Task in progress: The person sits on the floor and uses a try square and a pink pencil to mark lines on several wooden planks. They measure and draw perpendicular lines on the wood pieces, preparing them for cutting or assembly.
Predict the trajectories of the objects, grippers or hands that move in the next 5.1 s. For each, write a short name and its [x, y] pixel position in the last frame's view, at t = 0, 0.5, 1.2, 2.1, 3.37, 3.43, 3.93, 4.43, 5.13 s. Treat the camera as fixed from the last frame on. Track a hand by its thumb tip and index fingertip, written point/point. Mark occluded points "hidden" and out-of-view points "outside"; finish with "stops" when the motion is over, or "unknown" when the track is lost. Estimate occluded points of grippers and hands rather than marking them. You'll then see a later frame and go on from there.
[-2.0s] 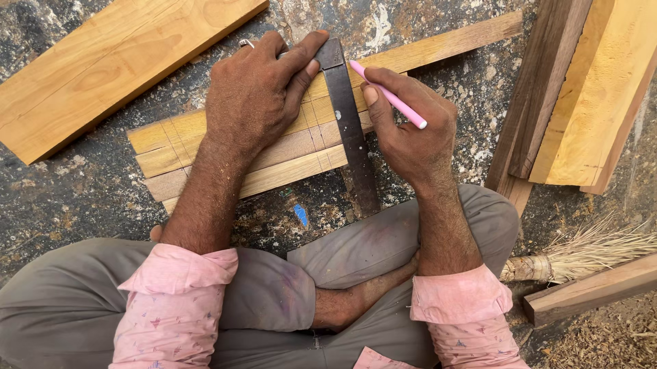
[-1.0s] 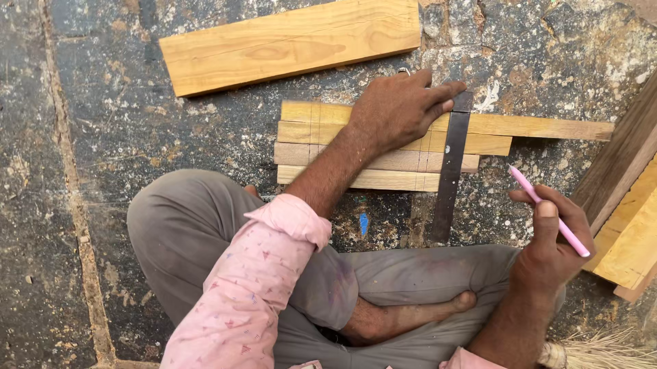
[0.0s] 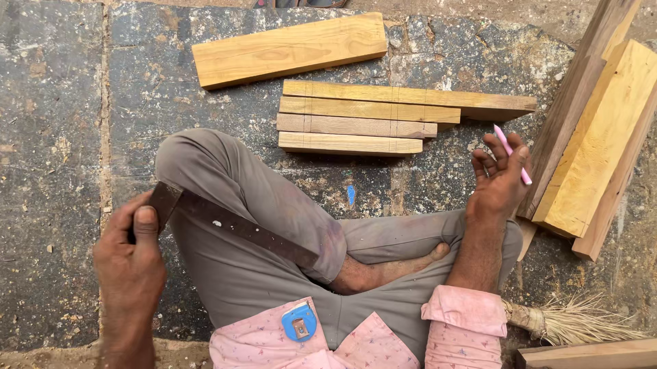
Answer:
metal try square: [226, 221] [240, 213] [251, 227] stops
pink pencil: [512, 155] [485, 161] [479, 157] [480, 144] [522, 152] [523, 152] [568, 150] hidden hidden
long wooden plank with holes: [409, 96] [409, 96] [409, 96] [409, 96] [409, 96] [409, 96] [416, 97] [380, 49] [403, 72]
left hand: [151, 205]/[155, 193] [191, 210]/[180, 206] [256, 161]/[252, 160] [279, 108]/[276, 109] [265, 113]/[266, 108] [265, 113]/[266, 108] [270, 113]/[270, 103] [271, 117]/[286, 79] [266, 109]/[264, 101]
right hand: [527, 151]/[509, 136] [497, 154]/[479, 145] [482, 146]/[469, 142] [469, 138]/[469, 130] [515, 142]/[522, 138] [516, 143]/[523, 139] [556, 143]/[564, 137] unknown

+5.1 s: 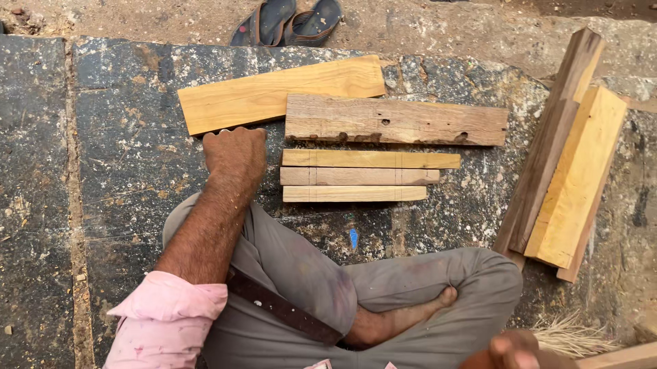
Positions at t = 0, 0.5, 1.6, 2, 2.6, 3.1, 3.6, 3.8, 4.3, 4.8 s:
metal try square: [265, 299] [265, 299] [265, 299] [265, 299] [265, 299] [265, 299] [265, 299] [265, 299] [154, 326] [342, 332]
pink pencil: hidden hidden [519, 213] [514, 211] [587, 252] [521, 368] [492, 341] [494, 332] [487, 309] [486, 312]
long wooden plank with holes: [395, 121] [395, 121] [416, 122] [423, 116] [453, 187] [431, 335] [419, 321] [422, 321] [414, 318] [420, 316]
left hand: [254, 158]/[251, 150] [251, 154]/[244, 146] [313, 125]/[303, 99] [330, 120]/[317, 84] [382, 184]/[392, 174] [323, 357]/[331, 351] [280, 327]/[302, 295] [286, 350]/[294, 285] [154, 358]/[104, 350] outside
right hand: [470, 293]/[455, 255] [494, 343]/[493, 311] [487, 206]/[496, 201] [481, 203]/[490, 199] [495, 221]/[553, 221] [476, 347]/[492, 349] [449, 344]/[472, 336] [446, 341]/[471, 332] [432, 344]/[466, 311] [430, 348]/[471, 306]

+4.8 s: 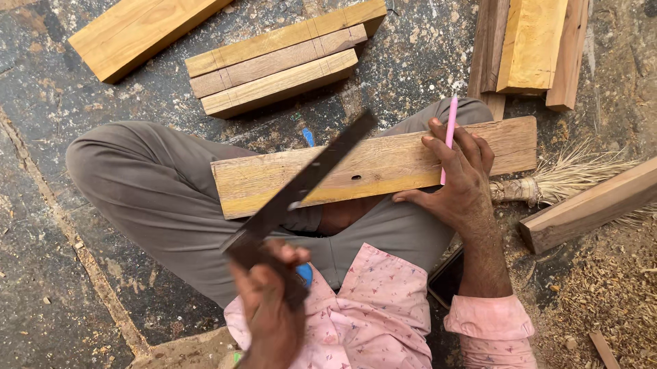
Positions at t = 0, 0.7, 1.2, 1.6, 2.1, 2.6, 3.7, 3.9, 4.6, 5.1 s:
metal try square: [287, 200] [371, 147] [362, 137] [364, 140] [369, 143] [369, 143] [369, 132] [369, 128] [371, 131] [375, 120]
pink pencil: [449, 140] [462, 139] [440, 160] [441, 159] [440, 159] [441, 159] [426, 163] [378, 161] [373, 221] [360, 162]
long wooden plank with holes: [375, 167] [365, 167] [362, 161] stops
left hand: [261, 281]/[253, 250] [393, 194]/[393, 191] [381, 189]/[388, 187] [385, 191]/[388, 185] [390, 187]/[400, 191] [389, 187]/[401, 189] [390, 185]/[402, 191] [391, 186]/[398, 200] [392, 190]/[399, 196] [398, 191]/[404, 199]
right hand: [399, 199]/[428, 139] [420, 186]/[435, 146] [412, 203]/[418, 175] [412, 198]/[422, 174] [413, 196]/[423, 175] [414, 198]/[423, 174] [419, 187]/[410, 157] [377, 170]/[373, 149] [370, 222]/[369, 202] [357, 168]/[356, 149]

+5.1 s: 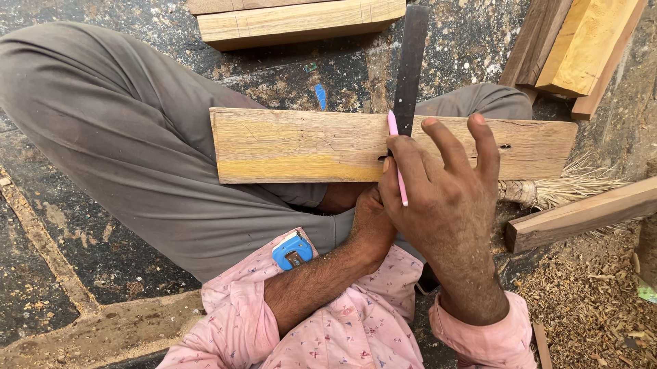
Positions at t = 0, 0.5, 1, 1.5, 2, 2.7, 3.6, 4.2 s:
metal try square: [404, 108] [399, 123] [333, 121] [280, 109] [275, 109] stops
pink pencil: [397, 158] [492, 195] [412, 196] [362, 193] stops
long wooden plank with holes: [385, 147] [385, 147] [385, 147] [371, 138] stops
left hand: [410, 193]/[413, 201] [410, 187]/[416, 194] [337, 186]/[354, 186] [283, 185]/[302, 176] [286, 186]/[304, 174] [286, 186]/[306, 167] stops
right hand: [392, 164]/[397, 141] [448, 216]/[458, 190] [398, 201]/[391, 191] [356, 196]/[341, 192] [349, 194]/[333, 192] [343, 196]/[336, 193] [337, 198]/[334, 194] [338, 199]/[337, 194]

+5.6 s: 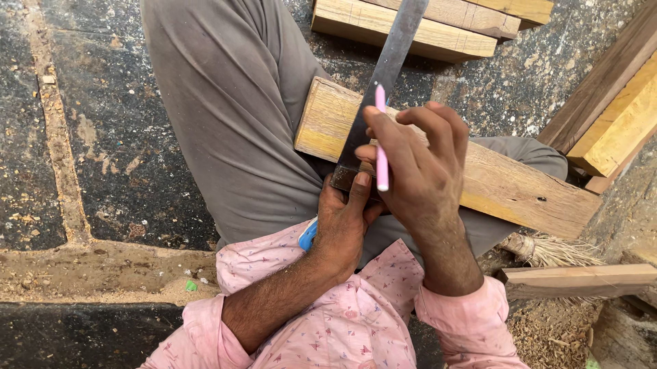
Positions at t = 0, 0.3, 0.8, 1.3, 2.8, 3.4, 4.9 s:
metal try square: [382, 87] [386, 83] [380, 106] [385, 121] [464, 164] stops
pink pencil: [381, 137] [358, 134] [322, 216] [488, 235] [479, 239] [479, 238] [500, 219]
left hand: [363, 173]/[373, 170] [368, 175]/[369, 172] [334, 194]/[345, 177] [378, 193]/[376, 188] [390, 220]/[454, 222] [397, 223]/[451, 219] [407, 222]/[450, 216]
right hand: [359, 151]/[375, 119] [336, 139]/[350, 108] [302, 216]/[321, 190] [473, 241]/[481, 217] [464, 238]/[482, 230] [462, 239]/[480, 230] [493, 218]/[507, 206]

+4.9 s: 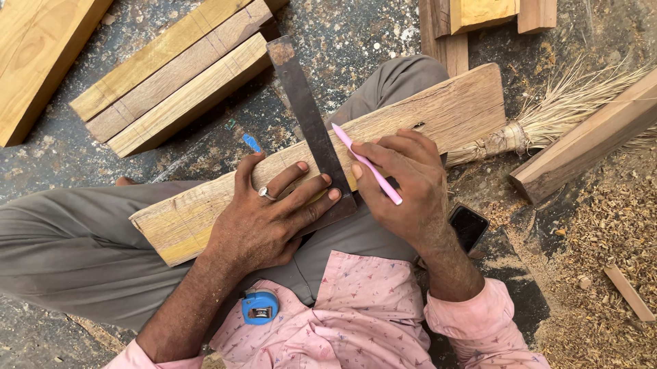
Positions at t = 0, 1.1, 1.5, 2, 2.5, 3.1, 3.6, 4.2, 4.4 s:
metal try square: [315, 135] [232, 160] [235, 159] [238, 159] [214, 173] [55, 311] [54, 237] [57, 239] [51, 238]
pink pencil: [366, 164] [389, 196] [386, 200] [405, 197] [445, 199] [393, 210] [400, 193] [423, 184] [441, 164]
left hand: [310, 228]/[336, 193] [247, 229]/[229, 217] [245, 227]/[229, 215] [247, 226]/[228, 215] [224, 240]/[205, 232] [104, 310]/[75, 326] [127, 280]/[105, 301] stops
right hand: [361, 168]/[359, 148] [362, 179]/[365, 169] [359, 180]/[360, 173] [374, 176]/[374, 169] [424, 186]/[427, 161] [376, 191]/[376, 164] [367, 174]/[365, 167] [385, 170]/[383, 168] [406, 154]/[405, 137]

